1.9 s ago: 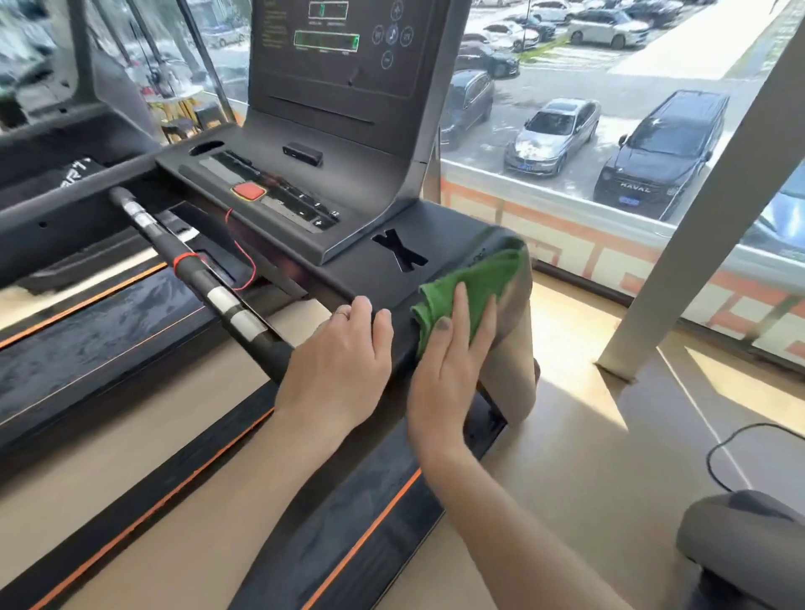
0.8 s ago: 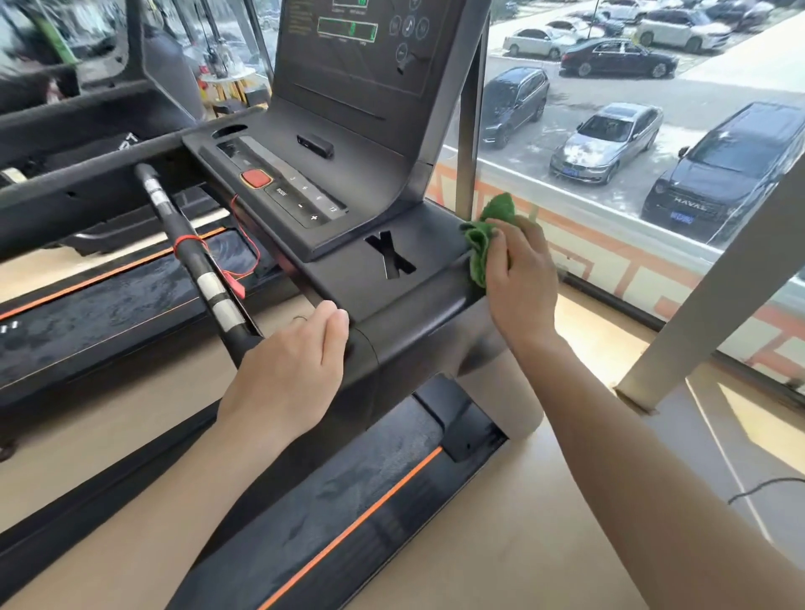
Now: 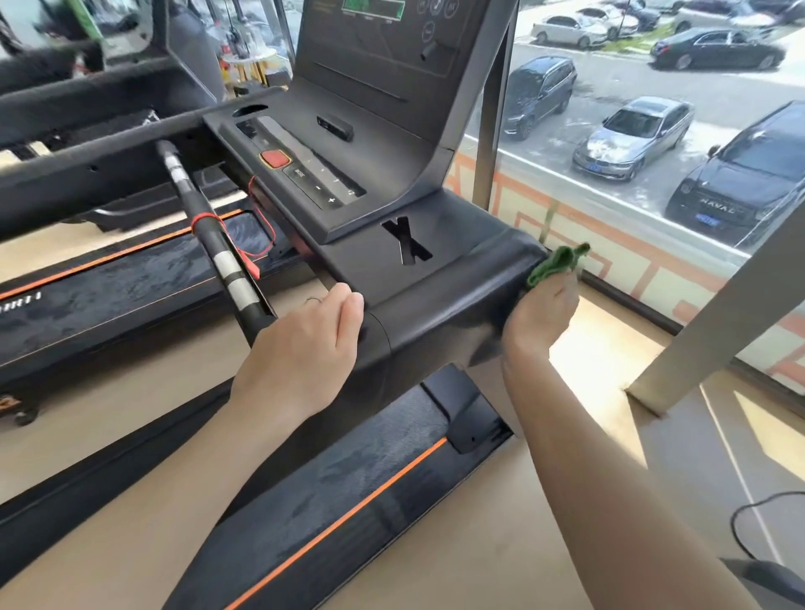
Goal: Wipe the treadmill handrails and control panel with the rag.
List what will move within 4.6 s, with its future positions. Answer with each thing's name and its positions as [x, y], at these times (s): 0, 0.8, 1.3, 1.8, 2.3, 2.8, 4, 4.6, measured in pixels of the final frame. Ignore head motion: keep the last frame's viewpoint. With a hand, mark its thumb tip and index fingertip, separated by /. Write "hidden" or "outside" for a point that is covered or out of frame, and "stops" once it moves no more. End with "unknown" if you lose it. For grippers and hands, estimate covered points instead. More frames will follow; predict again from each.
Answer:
green cleaning rag: [556, 265] [453, 354] [422, 378] [368, 345] [464, 225] [487, 212] [360, 247] [425, 210]
left hand: [352, 293]/[341, 327] [353, 294]/[337, 328] [348, 292]/[338, 327] [319, 283]/[344, 325] [320, 283]/[340, 319] [322, 283]/[337, 318] [323, 272]/[338, 318] [321, 277]/[336, 320]
right hand: [571, 272]/[545, 263] [465, 348]/[469, 337] [445, 369]/[424, 357] [339, 388]/[346, 339] [445, 232]/[440, 233] [490, 211]/[485, 225] [345, 254]/[330, 238] [420, 207]/[418, 195]

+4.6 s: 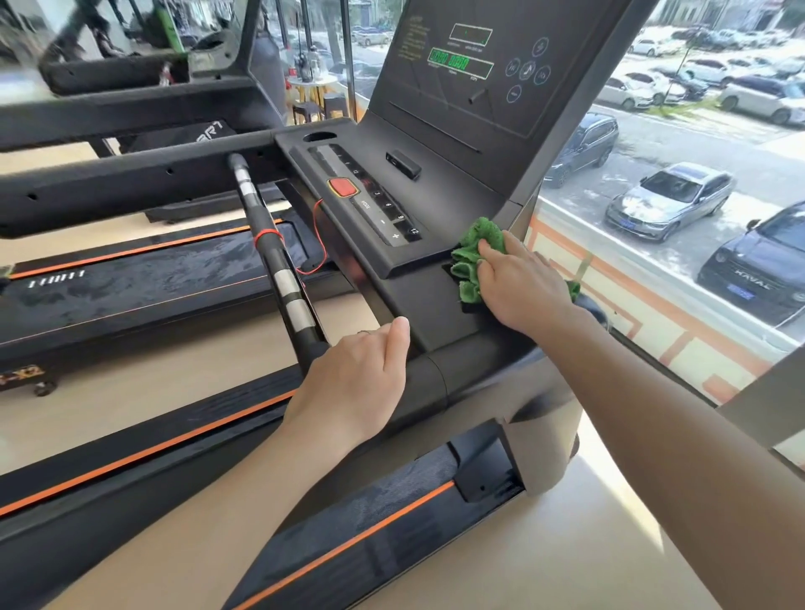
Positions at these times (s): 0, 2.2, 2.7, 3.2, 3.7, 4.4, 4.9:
green cleaning rag: [488, 259] outside [251, 425] outside outside outside [116, 474]
left hand: [391, 316]/[395, 360] outside/[56, 507] outside/[17, 567] outside outside outside [16, 441]/[55, 480]
right hand: [486, 257]/[482, 243] outside [189, 418]/[224, 435] outside outside outside [69, 508]/[108, 494]

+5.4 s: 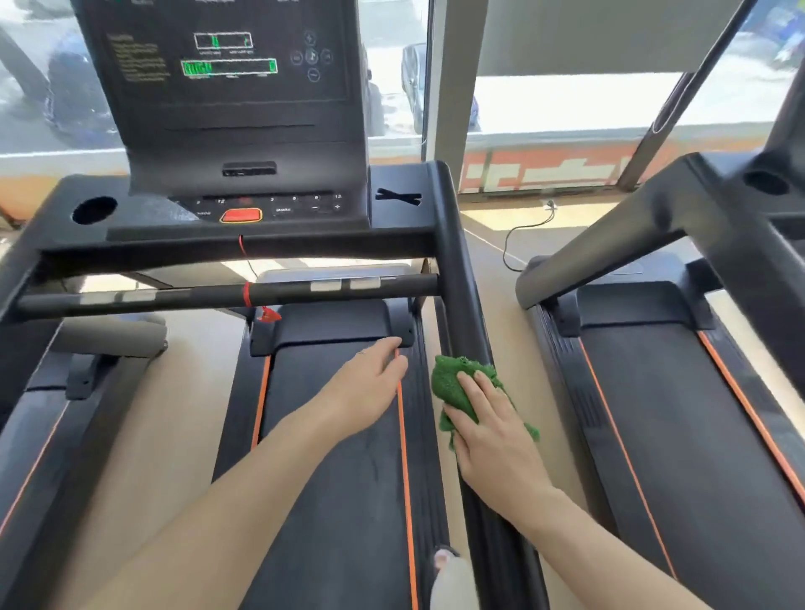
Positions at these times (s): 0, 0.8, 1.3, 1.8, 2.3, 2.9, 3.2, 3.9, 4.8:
green cleaning rag: [468, 390] [437, 264] [411, 282] [420, 283] [410, 280] [415, 287] [371, 281] [372, 294] [353, 288]
left hand: [401, 353]/[401, 332] [376, 303]/[376, 277] [359, 302]/[365, 288] [359, 297]/[365, 286] [362, 297]/[366, 286] [359, 300]/[362, 289] [333, 303]/[333, 289] [331, 302]/[329, 292] [334, 300]/[325, 300]
right hand: [462, 433]/[452, 409] [421, 280]/[424, 256] [411, 294]/[404, 279] [412, 296]/[399, 281] [407, 295]/[398, 284] [399, 311]/[391, 278] [347, 307]/[362, 262] [370, 303]/[375, 313] [360, 304]/[354, 287]

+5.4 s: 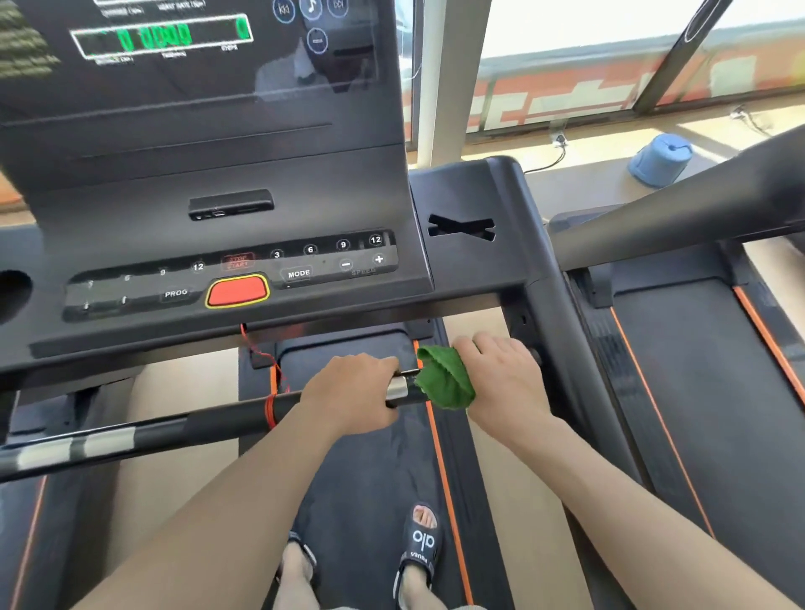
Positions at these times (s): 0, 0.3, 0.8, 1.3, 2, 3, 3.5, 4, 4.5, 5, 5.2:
green cleaning rag: [453, 376] [377, 392] [435, 381] [335, 396] [331, 397] [340, 399] [494, 358] [459, 225] [439, 187] [501, 231] [484, 252]
left hand: [389, 400]/[384, 382] [333, 420]/[317, 383] [292, 424]/[274, 403] [293, 419]/[279, 400] [278, 428]/[263, 410] [292, 428]/[274, 407] [380, 395]/[378, 346] [402, 272]/[395, 205] [417, 253]/[407, 196] [402, 276]/[393, 219] [397, 299]/[385, 241]
right hand: [489, 395]/[467, 360] [361, 442]/[340, 390] [435, 408]/[417, 371] [360, 426]/[350, 385] [344, 413]/[329, 377] [346, 422]/[332, 386] [493, 352]/[480, 317] [433, 239]/[450, 207] [419, 171]/[429, 150] [500, 239]/[512, 207] [464, 266]/[485, 238]

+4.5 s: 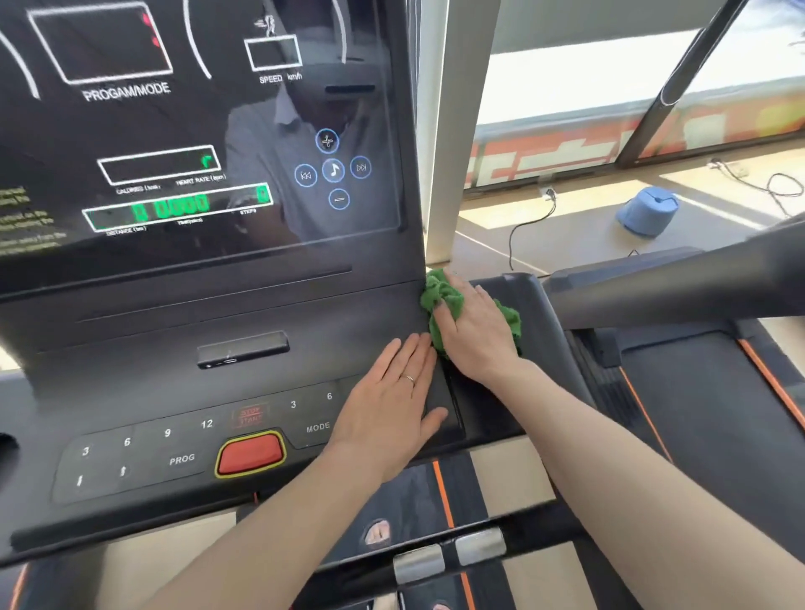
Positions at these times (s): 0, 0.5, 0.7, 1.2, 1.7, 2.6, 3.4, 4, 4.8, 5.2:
green cleaning rag: [460, 312] [531, 364] [518, 394] [550, 398] [537, 398] [427, 544] [213, 607] outside outside outside
left hand: [447, 401]/[433, 337] [433, 431]/[420, 364] [430, 461]/[413, 391] [449, 473]/[429, 399] [450, 479]/[428, 401] [370, 542]/[378, 471] outside outside outside outside
right hand: [441, 300]/[447, 271] [532, 377]/[540, 335] [499, 414]/[516, 374] [531, 424]/[540, 383] [537, 411]/[545, 371] [398, 565]/[416, 572] outside outside/[173, 605] outside [133, 608]/outside

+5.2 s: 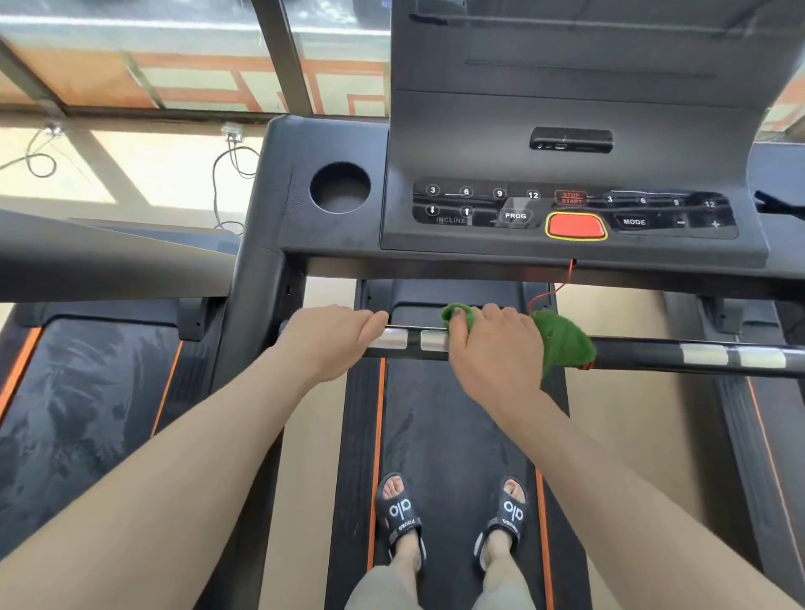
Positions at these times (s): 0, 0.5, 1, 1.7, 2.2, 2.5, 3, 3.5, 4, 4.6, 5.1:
green cleaning rag: [523, 336] [455, 330] [490, 337] [502, 340] [454, 333] [486, 345] [357, 333] [348, 334] [305, 175] [303, 143] [307, 140]
left hand: [368, 324]/[366, 327] [373, 308]/[353, 325] [373, 309]/[352, 325] [354, 317]/[349, 329] [368, 302]/[355, 328] [303, 298]/[306, 277] [213, 286]/[232, 274] [216, 289]/[235, 277] [234, 201]/[242, 195] [244, 193]/[251, 187] [241, 193]/[252, 189]
right hand: [467, 317]/[474, 337] [423, 295]/[424, 324] [439, 307]/[450, 332] [451, 316]/[456, 336] [382, 296]/[394, 329] [450, 324]/[449, 328] [282, 314]/[288, 312] [290, 323]/[304, 300] [287, 159]/[294, 147] [267, 138]/[269, 111] [295, 133]/[294, 111]

